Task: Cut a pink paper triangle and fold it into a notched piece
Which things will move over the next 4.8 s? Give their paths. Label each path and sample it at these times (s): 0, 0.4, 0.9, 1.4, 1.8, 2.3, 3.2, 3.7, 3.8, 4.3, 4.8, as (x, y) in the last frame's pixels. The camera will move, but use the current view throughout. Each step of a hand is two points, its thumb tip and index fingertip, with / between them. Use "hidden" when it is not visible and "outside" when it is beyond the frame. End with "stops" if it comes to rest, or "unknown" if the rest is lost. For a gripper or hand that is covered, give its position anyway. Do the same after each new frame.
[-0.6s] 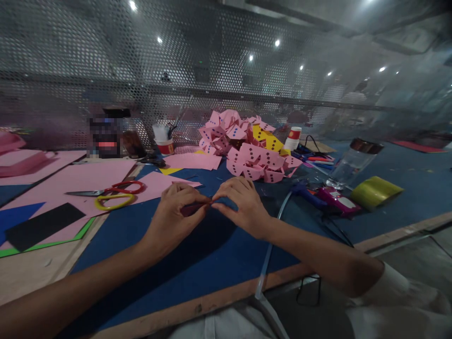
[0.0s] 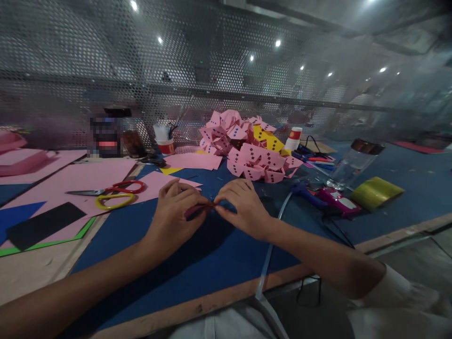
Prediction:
folded pink paper glasses: (194, 211) (193, 211) (194, 210) (194, 210) (192, 208) (192, 210) (193, 207) (191, 207) (191, 207) (187, 215) (188, 236)
left hand: (205, 206)/(210, 206) (206, 206)/(210, 207) (207, 203)/(209, 206) (208, 205)/(208, 207) (177, 191)/(194, 192) (170, 192)/(185, 194) (173, 191)/(179, 196) (175, 191)/(181, 195) (175, 190)/(181, 195) (176, 189)/(181, 196) (185, 200)/(191, 209)
right hand: (216, 206)/(216, 204) (217, 208)/(217, 207) (218, 203)/(218, 205) (218, 203)/(218, 205) (221, 197)/(221, 199) (223, 196)/(223, 200) (222, 198)/(224, 197) (220, 200)/(224, 204) (220, 201)/(224, 206) (221, 199)/(217, 207) (216, 198)/(215, 195)

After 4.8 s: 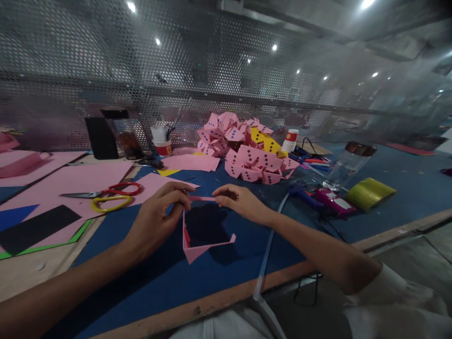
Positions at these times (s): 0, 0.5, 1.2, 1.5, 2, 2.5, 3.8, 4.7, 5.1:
folded pink paper glasses: (186, 237) (193, 253) (201, 258) (205, 256) (202, 262) (204, 261) (196, 263) (190, 267) (189, 267)
left hand: (184, 201)/(189, 210) (189, 206)/(197, 213) (213, 203)/(212, 203) (213, 203)/(211, 207) (215, 207)/(214, 211) (212, 207)/(213, 211) (214, 207)/(211, 212) (212, 204)/(212, 209) (213, 205)/(213, 209)
right hand: (214, 199)/(213, 197) (216, 204)/(215, 204) (218, 193)/(215, 197) (213, 202)/(215, 203) (210, 206)/(212, 206) (210, 208)/(213, 204) (217, 210)/(213, 211) (213, 203)/(214, 206) (212, 205)/(215, 208)

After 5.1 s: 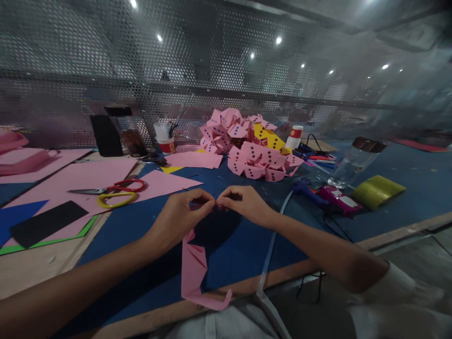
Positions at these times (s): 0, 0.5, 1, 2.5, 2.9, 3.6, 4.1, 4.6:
folded pink paper glasses: (192, 263) (192, 263) (192, 262) (189, 262) (189, 261) (203, 247) (213, 235) (196, 206)
left hand: (216, 202)/(216, 206) (216, 202)/(215, 204) (216, 204)/(215, 206) (216, 202)/(212, 202) (216, 203)/(213, 202) (201, 204)/(215, 199) (200, 212)/(201, 217) (177, 204)/(181, 203)
right hand: (215, 202)/(218, 205) (215, 204)/(216, 209) (218, 207)/(218, 211) (217, 200)/(220, 208) (216, 201)/(217, 206) (223, 192)/(227, 200) (222, 187)/(216, 198) (234, 176)/(228, 179)

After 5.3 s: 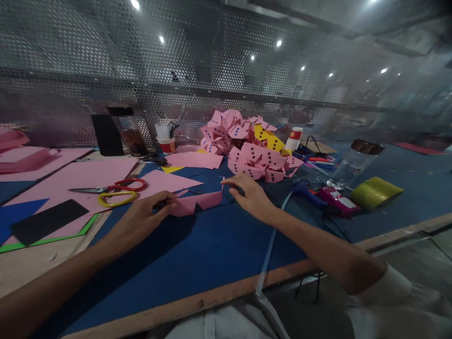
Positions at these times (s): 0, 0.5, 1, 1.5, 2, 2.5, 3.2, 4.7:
right hand: (232, 188)/(221, 184) (228, 197)/(221, 200) (228, 198)/(221, 198) (230, 195)/(224, 195) (226, 195)/(223, 200) (226, 202)/(221, 207) (228, 192)/(218, 188) (222, 194)/(229, 202)

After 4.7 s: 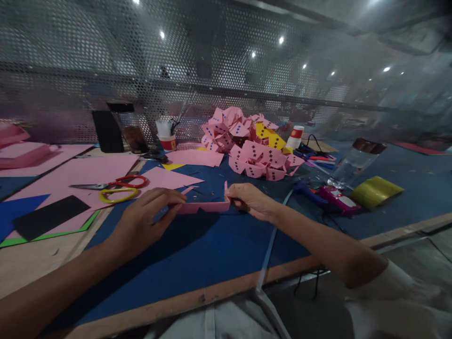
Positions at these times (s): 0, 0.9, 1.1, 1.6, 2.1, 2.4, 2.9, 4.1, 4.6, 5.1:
left hand: (180, 205)/(184, 205) (179, 202)/(183, 202) (180, 202)/(184, 202) (182, 202)/(185, 203) (183, 203)/(185, 204) (183, 201)/(184, 201) (178, 198)/(185, 194) (146, 191)/(146, 181) (143, 190)/(144, 181) (138, 191)/(146, 181)
right hand: (223, 192)/(230, 200) (231, 185)/(229, 181) (229, 190)/(223, 189) (231, 198)/(223, 201) (232, 198)/(223, 204) (231, 194)/(221, 191) (230, 196)/(217, 192) (231, 191)/(223, 192) (231, 191)/(223, 192) (218, 182)/(212, 182)

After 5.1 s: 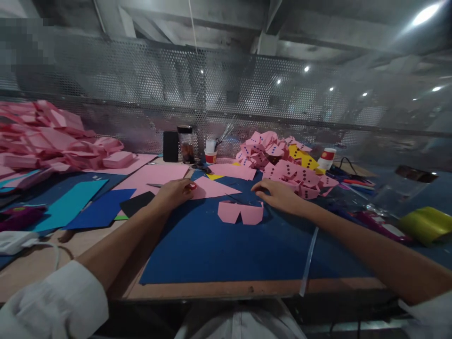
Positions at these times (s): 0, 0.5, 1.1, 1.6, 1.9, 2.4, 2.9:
left hand: (192, 192)/(196, 185) (193, 188)/(196, 187) (175, 155)/(168, 145) (179, 158)/(171, 151) (177, 158)/(169, 150) (173, 151)/(165, 146) (173, 147)/(165, 144)
right hand: (258, 192)/(252, 192) (250, 189)/(244, 191) (270, 192)/(265, 194) stops

